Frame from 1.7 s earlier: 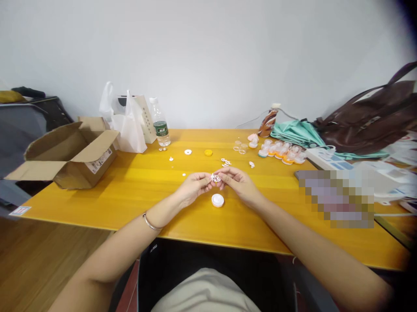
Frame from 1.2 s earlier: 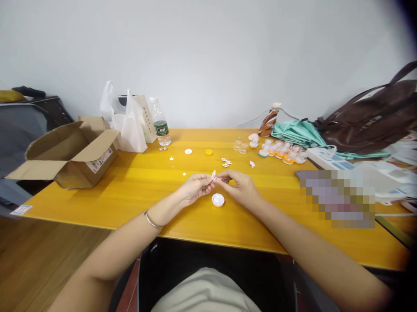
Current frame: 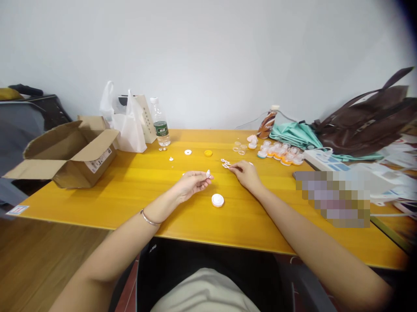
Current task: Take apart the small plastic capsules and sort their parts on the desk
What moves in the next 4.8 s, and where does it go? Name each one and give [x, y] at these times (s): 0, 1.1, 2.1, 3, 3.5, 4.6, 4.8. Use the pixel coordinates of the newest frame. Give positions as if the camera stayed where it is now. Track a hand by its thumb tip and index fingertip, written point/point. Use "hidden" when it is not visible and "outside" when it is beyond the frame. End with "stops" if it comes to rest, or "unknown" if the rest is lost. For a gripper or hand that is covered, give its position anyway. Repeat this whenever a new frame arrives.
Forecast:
white round capsule plate: [218, 200] [218, 200] [218, 200] [219, 198] [216, 189] [206, 153] [205, 152]
white figure backing piece: [208, 173] [227, 164] [258, 166] stops
left hand: [211, 174]/[212, 177] [217, 177]/[218, 178] [217, 187]/[218, 180] [220, 206]/[217, 196] [215, 196]/[214, 189] [205, 154]/[202, 153] [207, 162]/[207, 157]
right hand: [231, 167]/[229, 168] [230, 165]/[229, 166] [255, 154]/[256, 156] [219, 205]/[219, 196] stops

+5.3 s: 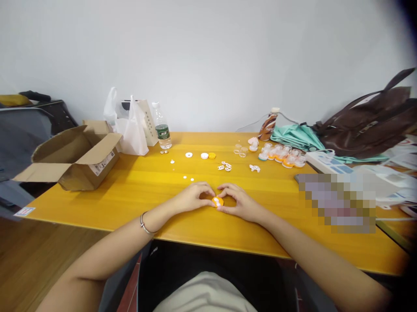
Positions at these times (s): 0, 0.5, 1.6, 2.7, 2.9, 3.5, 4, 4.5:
small white gear: [216, 200] [216, 202] [180, 178] [188, 181] stops
left hand: [217, 204]/[218, 198] [218, 202]/[219, 203] [180, 177]/[180, 179] [220, 206]/[222, 208] stops

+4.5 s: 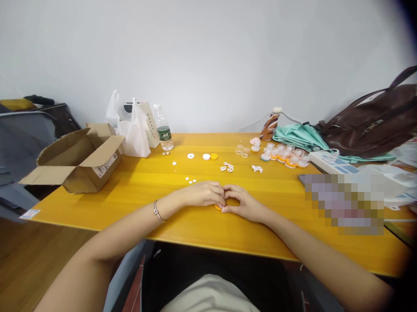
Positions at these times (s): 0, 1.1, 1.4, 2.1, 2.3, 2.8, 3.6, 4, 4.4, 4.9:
left hand: [222, 206]/[223, 210] [218, 196]/[218, 193] [187, 184]/[188, 182] [194, 189]/[197, 187] [214, 208]/[215, 201] [218, 203]/[219, 200] [215, 204]/[218, 203] [216, 203]/[216, 202] [218, 202]/[219, 201] [216, 190]/[214, 191]

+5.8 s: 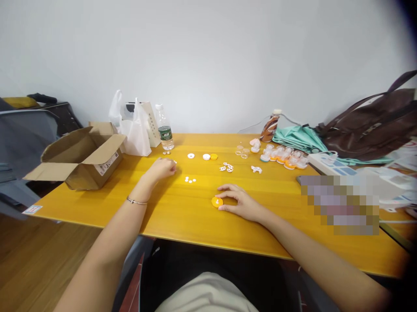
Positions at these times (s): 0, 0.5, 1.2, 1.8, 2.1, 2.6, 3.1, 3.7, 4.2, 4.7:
orange capsule base: [217, 202] [218, 203] [218, 202] [189, 155] [185, 155] stops
small white wheel with axle: [217, 202] [217, 202] [217, 202] [217, 202] [217, 202] [217, 202] [190, 178] [173, 162] [169, 163] [169, 163]
left hand: [173, 169]/[173, 172] [216, 202]/[217, 198] [218, 209]/[217, 198] [189, 160]/[186, 156] [185, 158]/[182, 156] [208, 179]/[208, 178] [197, 180]/[199, 183] [170, 162]/[173, 162] [194, 181]/[196, 173] [206, 214]/[209, 193]
right hand: [220, 207]/[216, 199] [219, 208]/[216, 200] [220, 212]/[218, 196] [221, 212]/[219, 192] [221, 213]/[219, 194] [222, 209]/[221, 190] [223, 208]/[220, 190] [223, 208]/[221, 191] [221, 207]/[218, 188] [220, 210]/[214, 190]

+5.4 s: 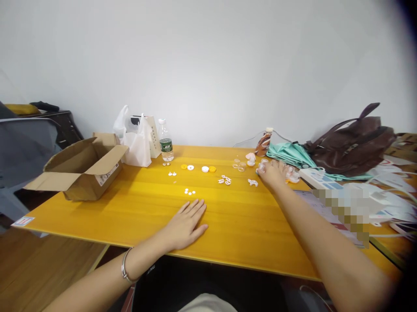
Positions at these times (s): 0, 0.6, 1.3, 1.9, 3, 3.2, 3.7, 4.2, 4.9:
blue and white capsule base: [244, 187] [227, 201] [217, 218] [215, 222] [215, 219] [215, 221] stops
clear capsule dome: [248, 181] [233, 195] [219, 214] [217, 219] [216, 215] [217, 216] [217, 216] [217, 218] [234, 198]
white and pink printed figure: hidden [232, 197] [218, 214] [217, 219] stops

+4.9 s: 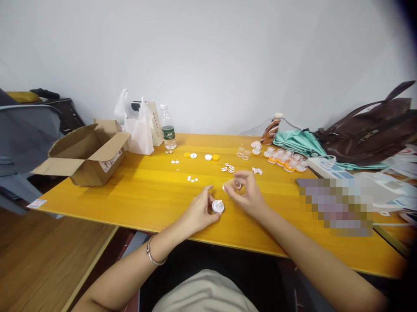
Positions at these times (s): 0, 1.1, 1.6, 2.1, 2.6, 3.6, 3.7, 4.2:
clear capsule dome: [237, 185] [240, 155] stops
white and pink printed figure: [219, 205] [220, 203] [221, 202] [221, 203] [220, 198] [224, 173] [223, 172] [223, 184]
left hand: [219, 214]/[216, 188] [220, 214]/[218, 189] [221, 214]/[223, 200] [220, 206]/[222, 205] [219, 203]/[222, 200] [228, 178]/[230, 172] [226, 178]/[228, 171] [221, 187]/[224, 182]
right hand: [226, 186]/[231, 176] [228, 199]/[224, 183] [222, 212]/[216, 199] [220, 214]/[213, 200] [221, 214]/[213, 201] [226, 181]/[218, 186] [227, 180]/[219, 185] [225, 184]/[220, 179]

